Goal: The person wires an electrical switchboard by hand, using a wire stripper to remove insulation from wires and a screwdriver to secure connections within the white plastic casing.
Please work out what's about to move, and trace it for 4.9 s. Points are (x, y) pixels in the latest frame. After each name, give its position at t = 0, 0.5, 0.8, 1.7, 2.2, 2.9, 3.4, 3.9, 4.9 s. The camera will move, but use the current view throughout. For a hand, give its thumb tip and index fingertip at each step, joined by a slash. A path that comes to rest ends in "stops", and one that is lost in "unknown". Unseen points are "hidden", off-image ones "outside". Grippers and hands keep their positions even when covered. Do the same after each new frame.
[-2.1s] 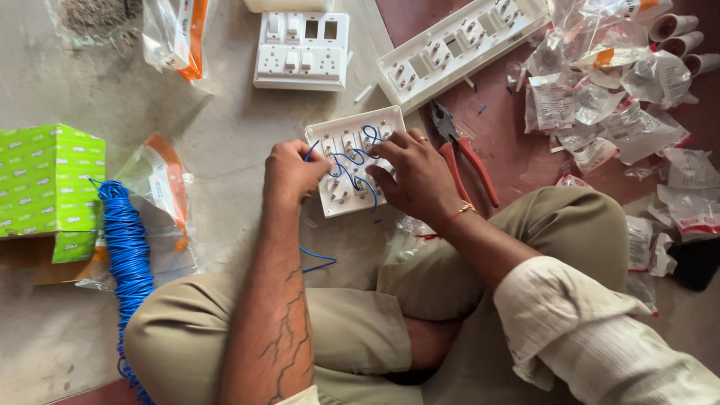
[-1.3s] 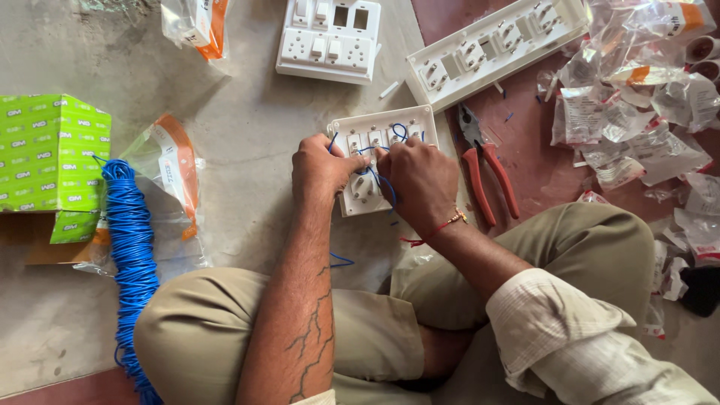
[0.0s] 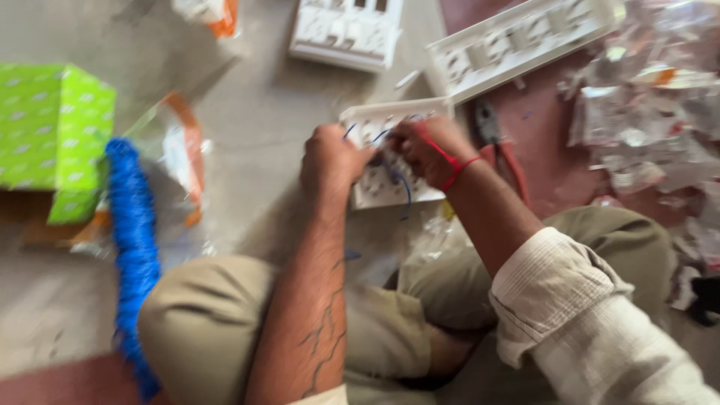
right hand: (393, 128)/(389, 137) (382, 153)/(391, 151) (377, 146)/(396, 150) (389, 119)/(384, 120) (398, 161)/(412, 159) (413, 134)/(411, 133) (408, 150)/(418, 154) (398, 154)/(403, 148) (446, 117)/(452, 131)

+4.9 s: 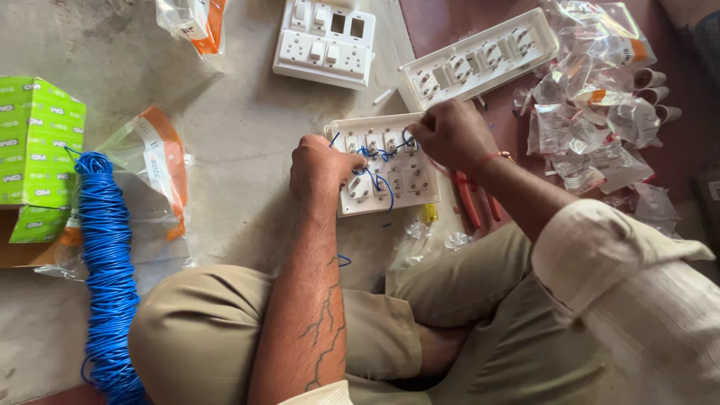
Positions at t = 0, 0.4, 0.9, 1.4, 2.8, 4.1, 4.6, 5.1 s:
square white switchboard: (382, 163) (384, 166) (385, 167) (383, 168) (386, 167) (381, 155) (398, 149) (380, 148)
long piece of blue wire: (344, 260) (345, 261) (347, 262) (347, 262) (351, 259) (329, 253) (311, 261) (322, 263)
looped blue jumper wire: (375, 156) (378, 158) (375, 158) (371, 160) (374, 159) (418, 133) stops
left hand: (365, 163)/(341, 162) (366, 165)/(344, 163) (366, 167)/(342, 161) (367, 166)/(342, 163) (368, 163)/(344, 159) (343, 151)/(329, 173) (321, 136)/(327, 129) (351, 183)/(327, 155)
right hand: (420, 127)/(426, 140) (409, 135)/(420, 134) (419, 144)/(422, 156) (419, 147)/(428, 157) (414, 165)/(415, 154) (421, 157)/(422, 155) (392, 186)/(389, 164) (423, 187)/(408, 181)

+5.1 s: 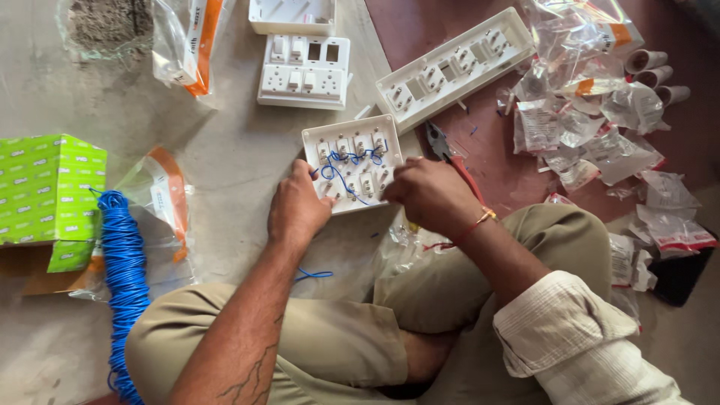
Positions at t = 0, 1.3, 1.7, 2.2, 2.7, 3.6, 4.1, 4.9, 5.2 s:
red-handled pliers: (450, 158) (389, 177) (393, 171) (389, 168) (396, 168) (426, 159) (438, 159) stops
yellow screwdriver: (417, 217) (417, 217) (417, 217) (417, 217) (417, 217) (417, 217) (411, 193) (404, 159) (411, 162)
long piece of blue wire: (312, 273) (327, 251) (334, 254) (333, 255) (327, 262) (332, 264) (334, 254) (327, 240) (325, 216)
left hand: (334, 199)/(310, 175) (347, 151)/(344, 157) (354, 151)/(351, 156) (352, 156)/(355, 158) (390, 180)/(353, 182) (371, 185)/(357, 177) (359, 166)/(349, 172) (364, 170)/(367, 170) (375, 160)/(362, 150)
right hand: (392, 197)/(378, 193) (386, 207)/(384, 212) (390, 201)/(394, 204) (391, 200)/(392, 183) (398, 199)/(400, 201) (425, 191)/(452, 171) (408, 209)/(421, 187) (378, 167)/(379, 166) (393, 169)/(395, 174)

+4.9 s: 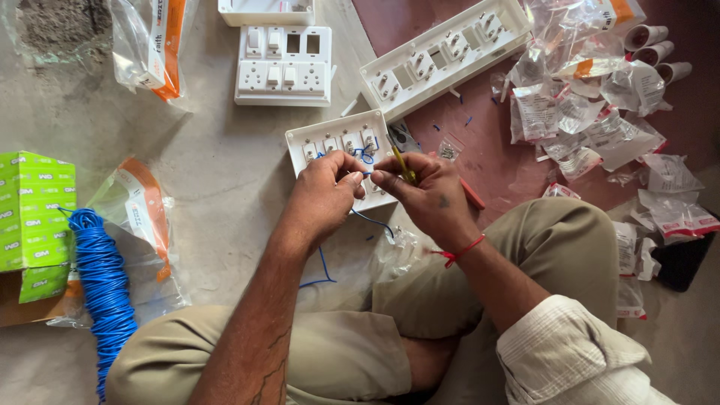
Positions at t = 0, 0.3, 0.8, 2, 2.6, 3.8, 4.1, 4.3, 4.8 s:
yellow screwdriver: (403, 165) (413, 163) (418, 162) (412, 185) (402, 184) (398, 176) (405, 175) (401, 179) (383, 175)
long piece of blue wire: (322, 256) (318, 227) (316, 231) (310, 257) (306, 256) (310, 257) (315, 258) (314, 260) (309, 263)
left hand: (359, 176)/(362, 175) (369, 179)/(354, 167) (401, 216)/(395, 196) (359, 179)/(355, 176) (361, 184)/(358, 183) (367, 185)/(364, 186) (362, 180)/(362, 186) (362, 180)/(364, 188) (361, 182)/(354, 179)
right hand: (375, 175)/(375, 172) (391, 173)/(394, 177) (390, 173)/(396, 177) (392, 192)/(379, 170) (381, 197)/(385, 173) (380, 180)/(381, 174) (382, 183)/(376, 181) (377, 185)/(377, 182) (378, 172)/(388, 174)

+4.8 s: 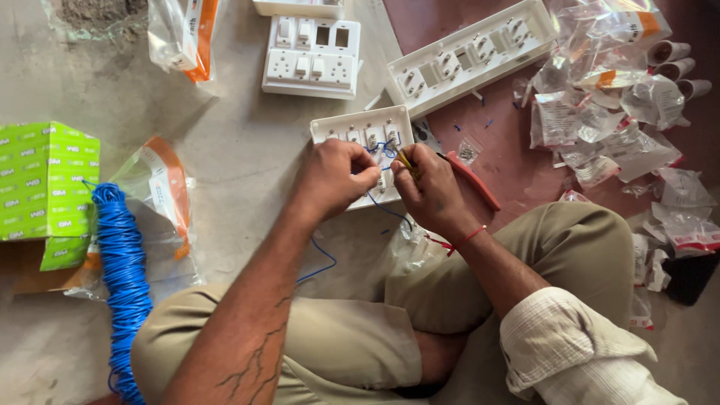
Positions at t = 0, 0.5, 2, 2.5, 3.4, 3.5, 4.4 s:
yellow screwdriver: (406, 162) (430, 160) (394, 188) (392, 186) (384, 187) (394, 174) (379, 171)
long piece of blue wire: (321, 247) (326, 256) hidden hidden hidden hidden (331, 257)
left hand: (378, 171)/(370, 169) (355, 174)/(355, 173) (355, 163)/(359, 161) (356, 166)/(360, 160) (354, 167)/(356, 164) (355, 168)/(357, 163) (361, 172)/(360, 166)
right hand: (394, 164)/(402, 167) (417, 168)/(413, 147) (388, 197)/(382, 189) (387, 197)/(379, 186) (391, 187)/(373, 188) (401, 189)/(397, 172) (379, 183)/(390, 180)

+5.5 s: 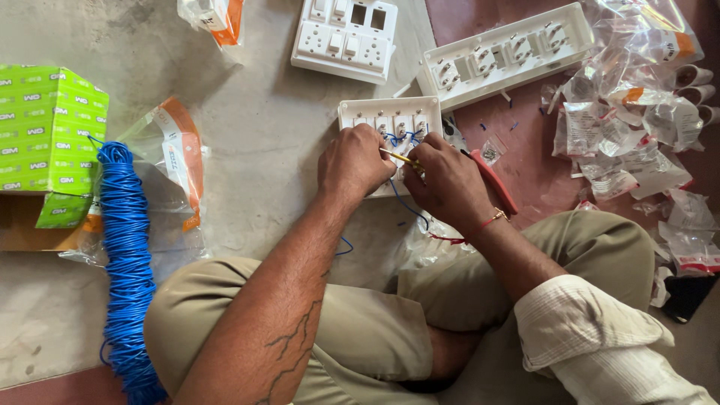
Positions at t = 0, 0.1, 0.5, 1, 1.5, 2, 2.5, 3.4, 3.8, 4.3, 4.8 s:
yellow screwdriver: (407, 161) (408, 161) (407, 163) (406, 162) (431, 154) (441, 171) (435, 171) (428, 162) (421, 163) (418, 164) (439, 156)
right hand: (406, 172)/(417, 166) (416, 175)/(410, 161) (408, 173)/(414, 167) (406, 170)/(416, 169) (422, 165)/(424, 139) (428, 183)/(436, 162) (424, 182)/(431, 163) (422, 175)/(422, 159) (417, 177)/(415, 161) (419, 173)/(427, 166) (442, 167)/(440, 155)

